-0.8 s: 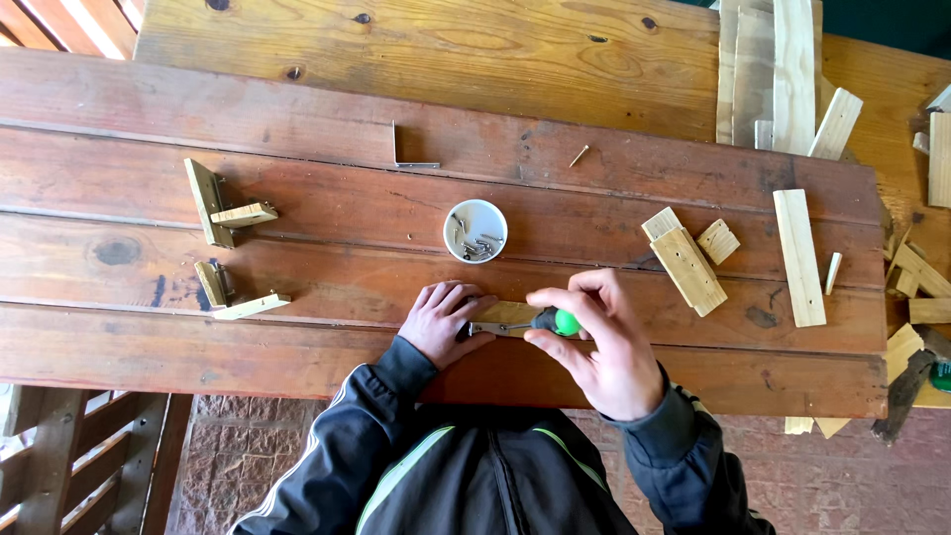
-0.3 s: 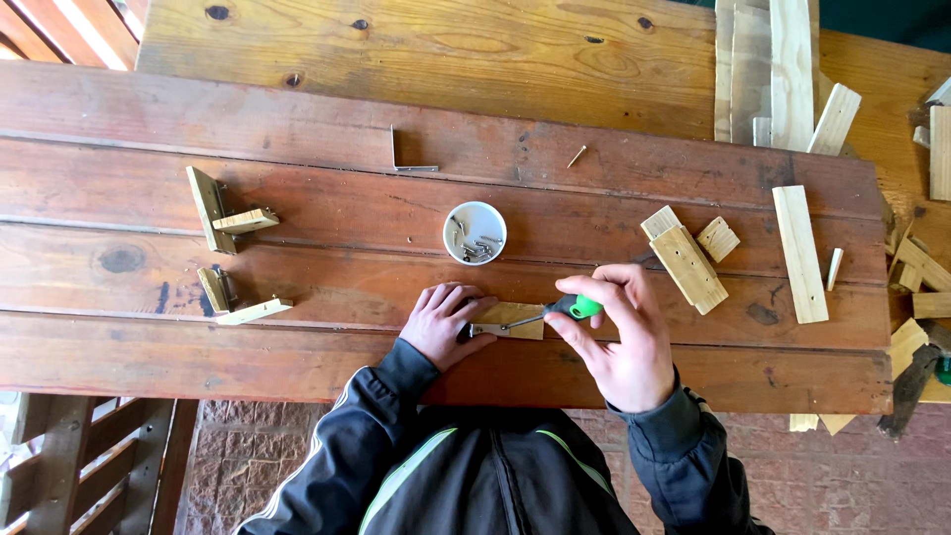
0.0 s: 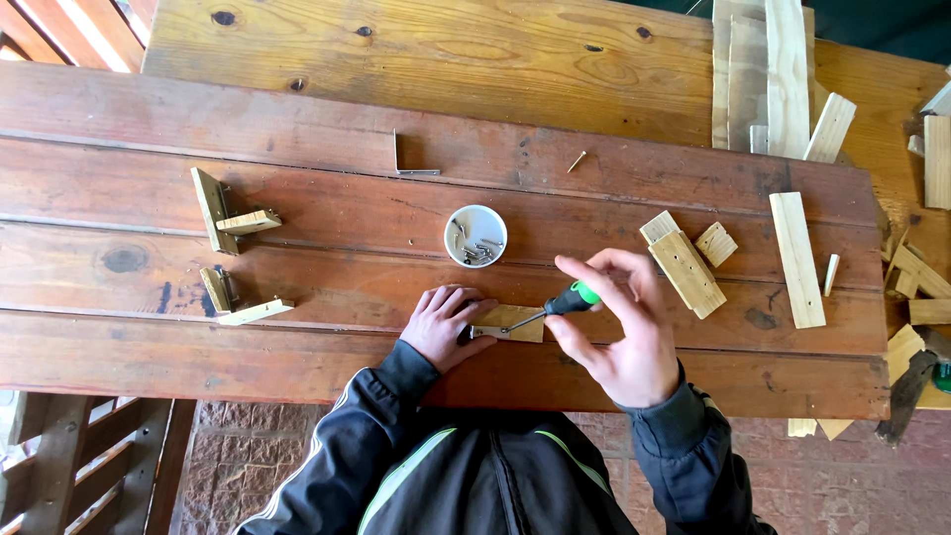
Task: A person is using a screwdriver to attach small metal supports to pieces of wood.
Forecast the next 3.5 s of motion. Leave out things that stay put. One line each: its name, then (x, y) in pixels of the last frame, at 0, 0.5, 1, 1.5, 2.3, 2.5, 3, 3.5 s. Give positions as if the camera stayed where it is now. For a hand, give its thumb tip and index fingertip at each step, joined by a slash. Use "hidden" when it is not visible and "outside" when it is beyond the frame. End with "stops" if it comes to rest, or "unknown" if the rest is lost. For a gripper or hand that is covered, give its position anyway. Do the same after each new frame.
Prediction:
screwdriver with green and black handle: (553, 308) (552, 311) (560, 313) (557, 311) (593, 297) stops
small metal screw: (504, 330) (502, 329) (504, 329) (503, 330) (501, 330) (501, 330) (494, 295) (487, 259)
right hand: (553, 316)/(562, 264) (554, 322)/(570, 269) (567, 312)/(582, 279) (564, 303)/(553, 283) (601, 325)/(608, 309) (533, 330)/(544, 315) (507, 332)/(500, 332) (490, 260)/(489, 254)

